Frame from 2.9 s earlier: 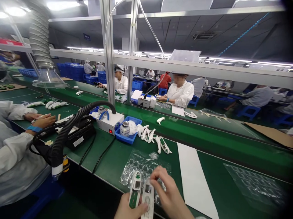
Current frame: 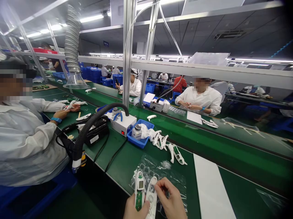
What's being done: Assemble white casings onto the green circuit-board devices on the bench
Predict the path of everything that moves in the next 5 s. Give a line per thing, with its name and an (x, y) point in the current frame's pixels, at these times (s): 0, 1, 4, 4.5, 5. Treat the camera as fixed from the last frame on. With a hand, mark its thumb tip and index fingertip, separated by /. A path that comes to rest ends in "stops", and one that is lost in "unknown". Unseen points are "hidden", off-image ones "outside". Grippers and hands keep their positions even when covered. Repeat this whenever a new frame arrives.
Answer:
green circuit-board device in white shell: (140, 190) hidden hidden hidden (207, 216)
white front casing with buttons: (152, 198) (96, 196) hidden hidden outside
right hand: (155, 182)/(158, 193) (98, 182)/(95, 192) unknown

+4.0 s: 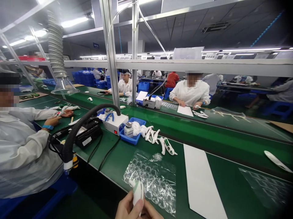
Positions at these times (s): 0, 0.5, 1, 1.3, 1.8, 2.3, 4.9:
green circuit-board device in white shell: hidden hidden (190, 196) (185, 185) (186, 186) (182, 188) hidden
white front casing with buttons: hidden hidden (196, 201) (190, 189) (188, 184) (184, 188) hidden
green circuit-board device in white shell: hidden outside outside outside outside outside (200, 148)

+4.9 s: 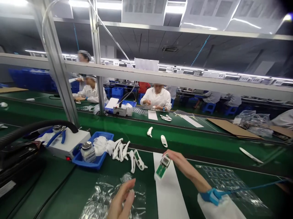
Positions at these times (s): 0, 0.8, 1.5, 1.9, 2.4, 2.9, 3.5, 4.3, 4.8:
green circuit-board device in white shell: (163, 167) outside outside (71, 210) outside outside outside outside outside
white front casing with buttons: (164, 141) (164, 141) (164, 141) (142, 139) (140, 138) outside outside outside outside
right hand: (169, 151)/(165, 157) (123, 205)/(125, 212) (126, 181)/(124, 187) (144, 141)/(146, 140) (145, 139)/(144, 141) (111, 211)/outside (122, 200)/(122, 209) (113, 210)/outside outside

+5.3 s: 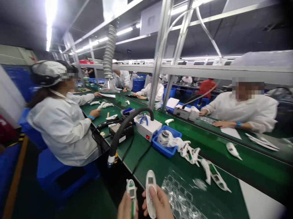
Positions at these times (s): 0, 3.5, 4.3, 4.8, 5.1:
green circuit-board device in white shell: (131, 197) outside outside outside outside
white front casing with buttons: (151, 193) outside outside outside outside
left hand: (128, 190)/(135, 190) outside unknown

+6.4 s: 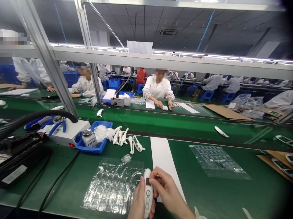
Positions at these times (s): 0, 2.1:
left hand: (144, 175)/(155, 195) (132, 183)/(136, 181)
right hand: (150, 177)/(152, 185) (140, 147)/(139, 142)

